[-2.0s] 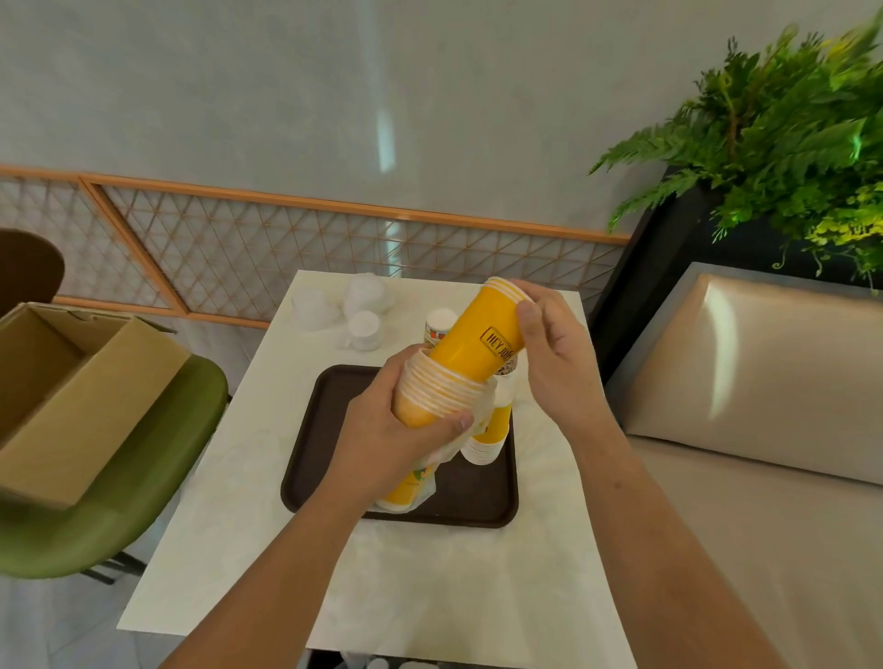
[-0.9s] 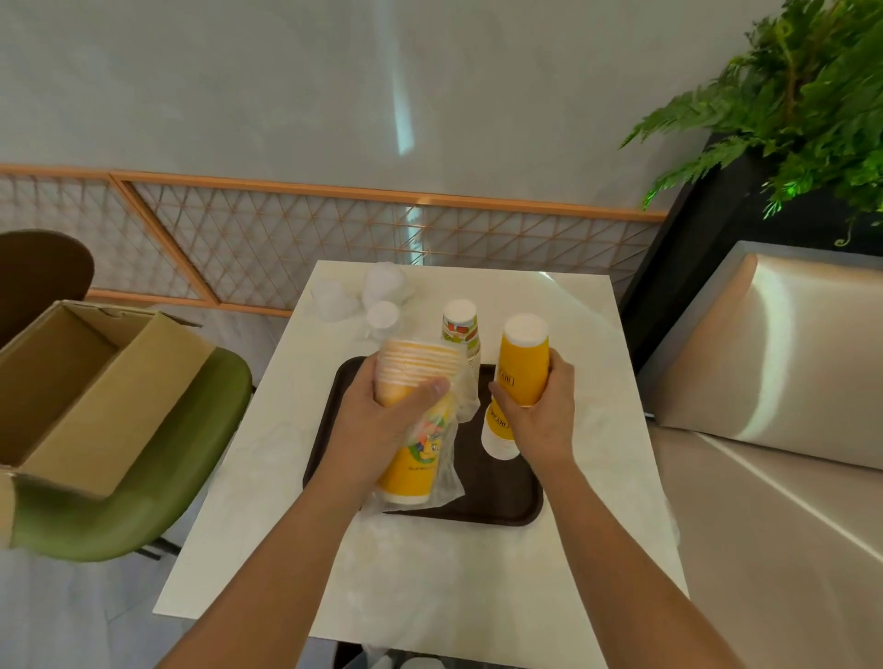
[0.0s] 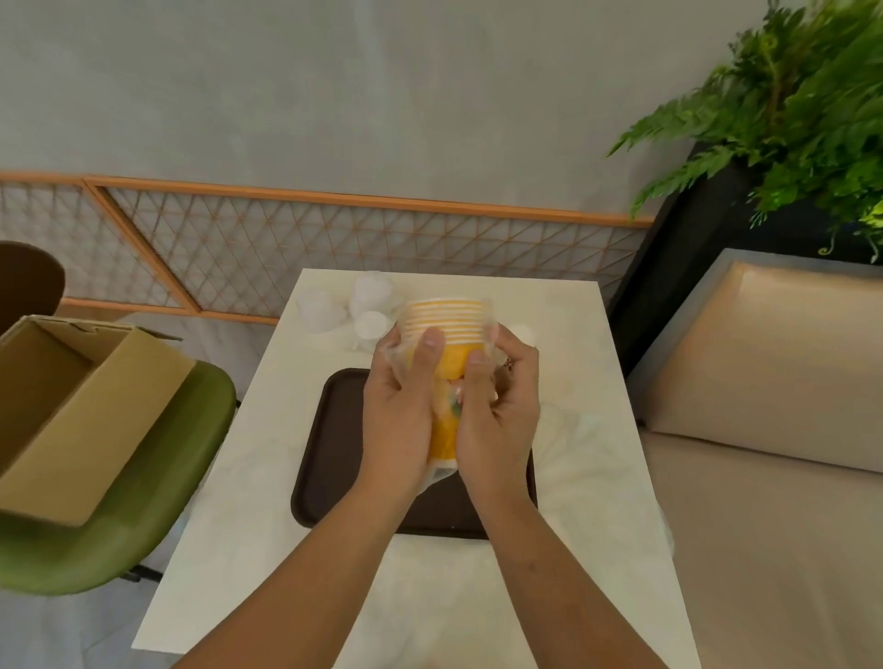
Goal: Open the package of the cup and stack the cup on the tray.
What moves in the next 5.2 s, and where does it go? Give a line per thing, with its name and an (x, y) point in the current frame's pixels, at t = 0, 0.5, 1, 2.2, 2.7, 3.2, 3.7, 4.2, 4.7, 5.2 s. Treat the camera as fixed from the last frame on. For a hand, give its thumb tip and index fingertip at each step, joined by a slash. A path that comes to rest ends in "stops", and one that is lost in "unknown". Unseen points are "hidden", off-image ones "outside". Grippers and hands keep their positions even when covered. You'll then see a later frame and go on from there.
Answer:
small stack of yellow paper cups: (446, 316) (452, 307) (506, 282) (543, 330) (511, 413) (509, 415) (507, 417) (503, 421) (503, 421) hidden
small stack of yellow paper cups: (446, 397) (436, 380) (439, 393) (431, 390) (425, 414) (467, 388) (457, 362) (473, 306) (518, 313) (512, 402)
clear plastic cup sleeve: (446, 393) (444, 408) (452, 425) (441, 418) (429, 435) (468, 425) (454, 418) (386, 402) (405, 387) (401, 421)
left hand: (435, 335)/(433, 323) (462, 359)/(413, 297) (467, 389)/(427, 312) (447, 368)/(403, 306) (445, 405)/(390, 337) (487, 382)/(435, 345) (495, 385)/(430, 345) (419, 372)/(380, 326) (418, 348)/(393, 317) (412, 384)/(383, 358)
right hand: (482, 349)/(494, 326) (505, 315)/(519, 284) (548, 244)/(526, 231) (504, 374)/(540, 322) (481, 445)/(524, 402) (523, 373)/(500, 360) (499, 331)/(501, 295) (511, 265)/(500, 259) (492, 359)/(522, 302) (480, 421)/(522, 384)

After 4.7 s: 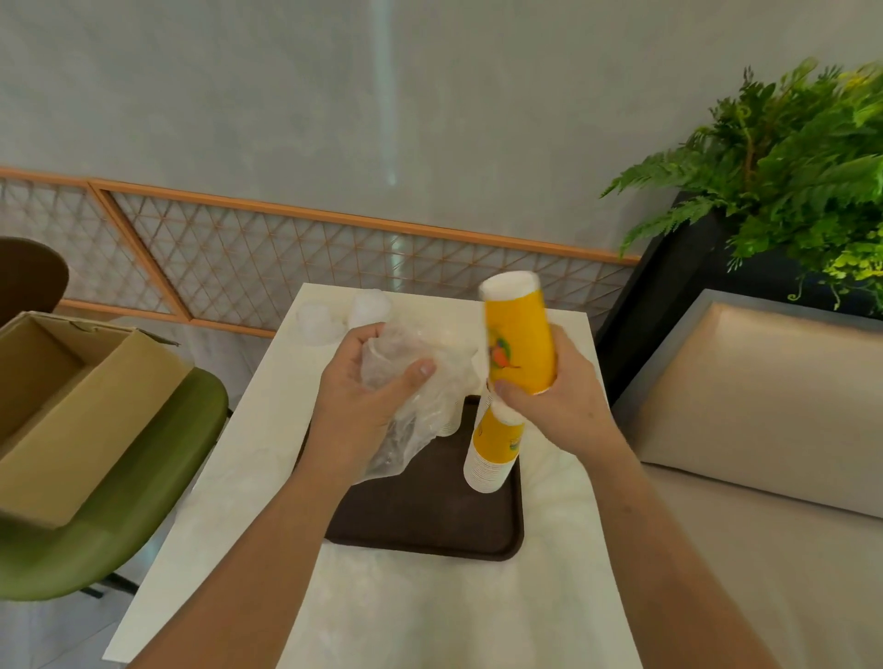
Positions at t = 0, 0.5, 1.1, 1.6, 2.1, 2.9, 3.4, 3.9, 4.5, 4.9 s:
small stack of yellow paper cups: (517, 335) (505, 421) stops
clear plastic cup sleeve: (411, 397) (410, 422) (365, 430) (284, 481) (284, 629) outside outside outside outside (441, 664)
left hand: (426, 361)/(403, 332) (416, 396)/(389, 371) (411, 431)/(379, 379) (338, 432)/(335, 325) (366, 432)/(361, 403) (418, 447)/(399, 425) (507, 506)/(482, 478) (399, 537)/(373, 521) (351, 564)/(335, 580) (363, 572)/(335, 560)
right hand: (492, 377)/(521, 326) (473, 438)/(514, 405) (492, 448)/(543, 413) (425, 438)/(428, 410) (373, 538)/(475, 410) (708, 657)/(719, 555) (595, 578)/(617, 585) (611, 594)/(641, 610) (570, 629)/(583, 644) (556, 590)/(569, 632)

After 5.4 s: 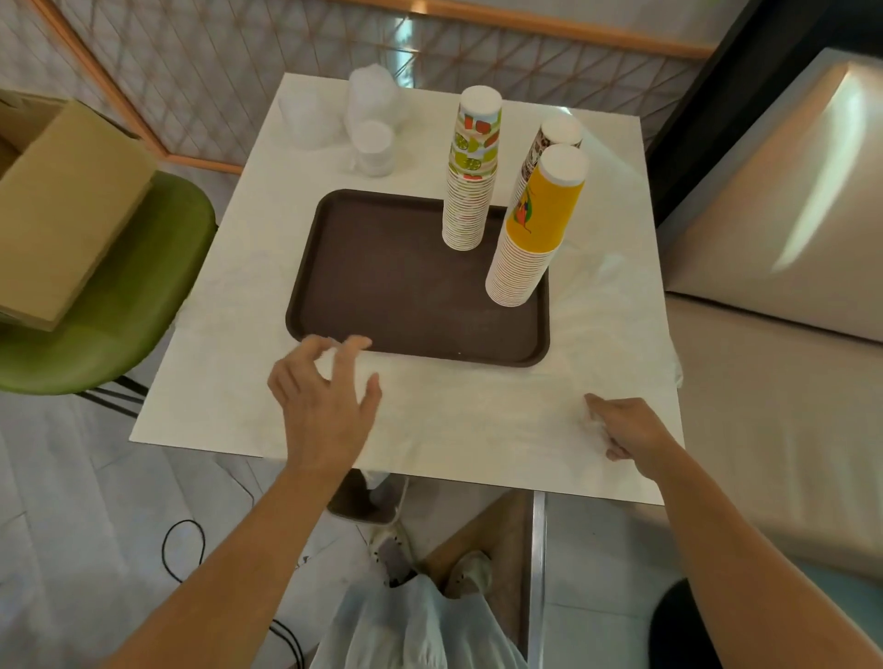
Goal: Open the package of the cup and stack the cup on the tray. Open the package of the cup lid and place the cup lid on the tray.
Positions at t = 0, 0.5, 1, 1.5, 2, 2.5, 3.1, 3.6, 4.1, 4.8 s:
clear plastic cup sleeve: (462, 407) (467, 409) (449, 413) (455, 414) (460, 414) (415, 408) stops
plastic bag of white cup lids: (373, 148) (373, 148) (373, 148) (373, 148) (373, 148) (373, 148) (373, 148) (373, 148) (371, 147) (350, 163)
left hand: (372, 371)/(351, 339) (410, 422)/(403, 386) (401, 424)/(400, 371) (402, 426)/(400, 371) (378, 425)/(360, 385) (375, 408)/(350, 381) (334, 323)/(311, 299) (319, 121)/(300, 111) (354, 129)/(352, 129) (348, 147)/(341, 123)
right hand: (589, 399)/(589, 427) (626, 369)/(643, 364) (459, 425)/(464, 381) (545, 413)/(551, 373) (567, 406)/(579, 365) (559, 421)/(569, 389) (479, 369)/(470, 341) (369, 141)/(390, 121) (379, 138)/(395, 134) (360, 163)/(370, 134)

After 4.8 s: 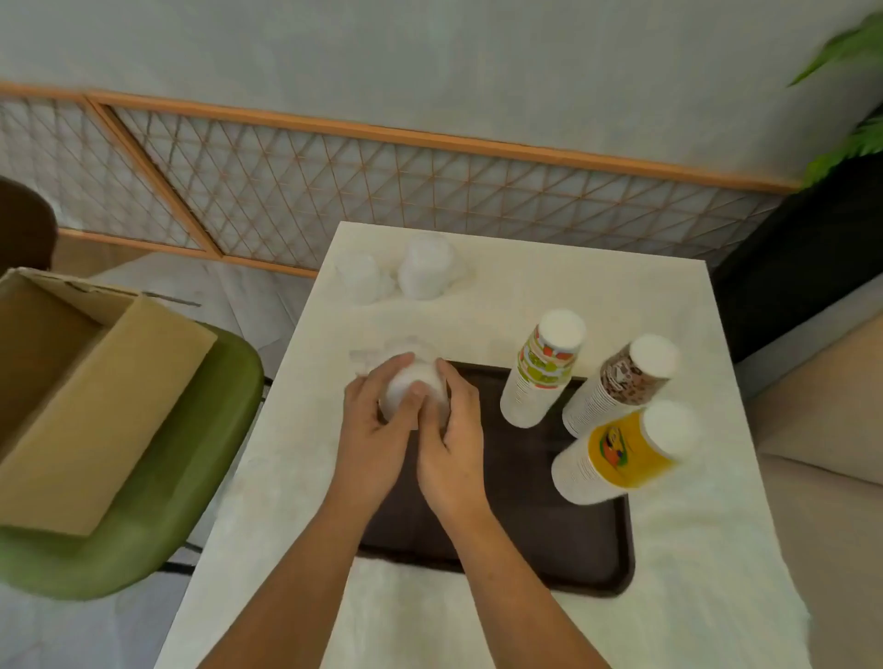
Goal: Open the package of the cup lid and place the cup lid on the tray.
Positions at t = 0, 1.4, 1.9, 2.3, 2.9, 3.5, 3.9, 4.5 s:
plastic bag of white cup lids: (415, 395) (439, 642) (448, 640) (462, 624) (491, 592) (466, 587) (490, 583) (482, 601)
left hand: (416, 385)/(408, 354) (443, 583)/(453, 541) (458, 572)/(450, 529) (476, 547)/(467, 535) (467, 516)/(479, 513) (466, 489)/(453, 471) (470, 495)/(473, 482) (467, 501)/(481, 515)
right hand: (427, 395)/(438, 360) (482, 531)/(473, 516) (614, 435)/(592, 438) (532, 527)/(503, 503) (543, 528)/(542, 532) (484, 523)/(483, 505) (516, 490)/(504, 489) (533, 480)/(508, 499)

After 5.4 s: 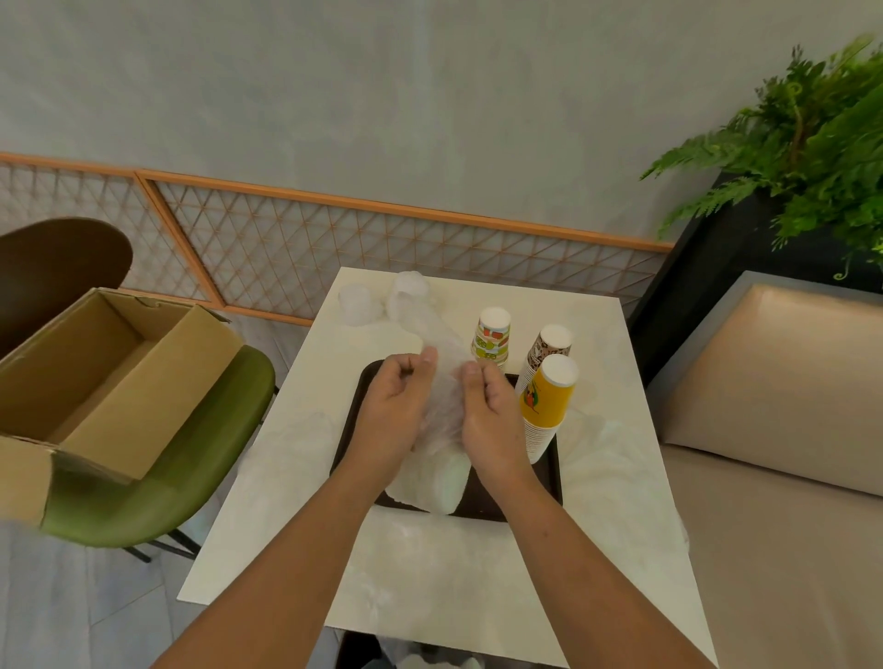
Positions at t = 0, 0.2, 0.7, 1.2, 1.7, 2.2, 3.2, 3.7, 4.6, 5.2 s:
plastic bag of white cup lids: (435, 448) (442, 444) (448, 415) (433, 433) (425, 452) (431, 456) (430, 472) (421, 478) (416, 463) (415, 486)
left hand: (429, 351)/(436, 373) (433, 366)/(442, 368) (432, 358)/(420, 344) (384, 369)/(428, 405) (359, 426)/(368, 422) (424, 431)/(419, 441) (406, 439)/(386, 459) (420, 471)/(384, 461) (398, 421)/(410, 440) (439, 479)/(424, 453)
right hand: (469, 361)/(451, 378) (479, 357)/(463, 364) (490, 352)/(476, 366) (446, 364)/(438, 380) (458, 402)/(451, 395) (473, 422)/(468, 424) (457, 456)/(465, 463) (424, 477)/(442, 466) (427, 438)/(427, 444) (450, 434)/(443, 448)

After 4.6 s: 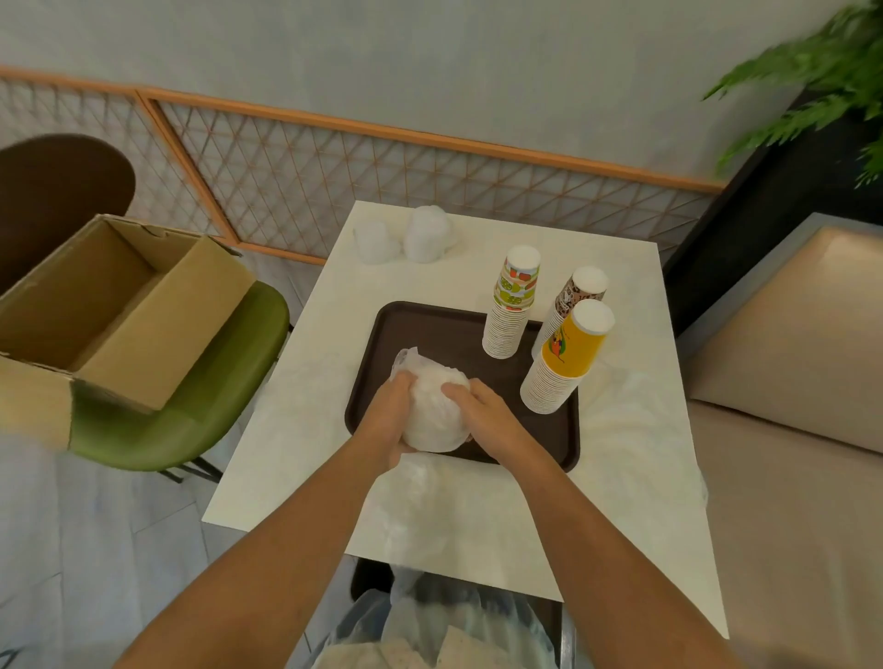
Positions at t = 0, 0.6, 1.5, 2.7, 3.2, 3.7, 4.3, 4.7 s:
plastic bag of white cup lids: (433, 407) (432, 430) (440, 389) (330, 363) (352, 361) (336, 365) (332, 352) (333, 349)
white round cup lid: hidden hidden hidden (358, 344) (422, 343) (418, 353) (413, 358) (408, 331)
left hand: (416, 363)/(427, 383) (458, 425)/(443, 398) (450, 355)/(448, 364) (343, 335)/(343, 351) (357, 337)/(348, 348) (339, 338)/(324, 348) (334, 327)/(331, 343) (336, 323)/(333, 344)
right hand: (446, 383)/(445, 389) (471, 379)/(462, 394) (450, 369)/(452, 370) (350, 345)/(354, 324) (431, 338)/(440, 318) (423, 353)/(435, 335) (399, 363)/(426, 340) (396, 334)/(424, 314)

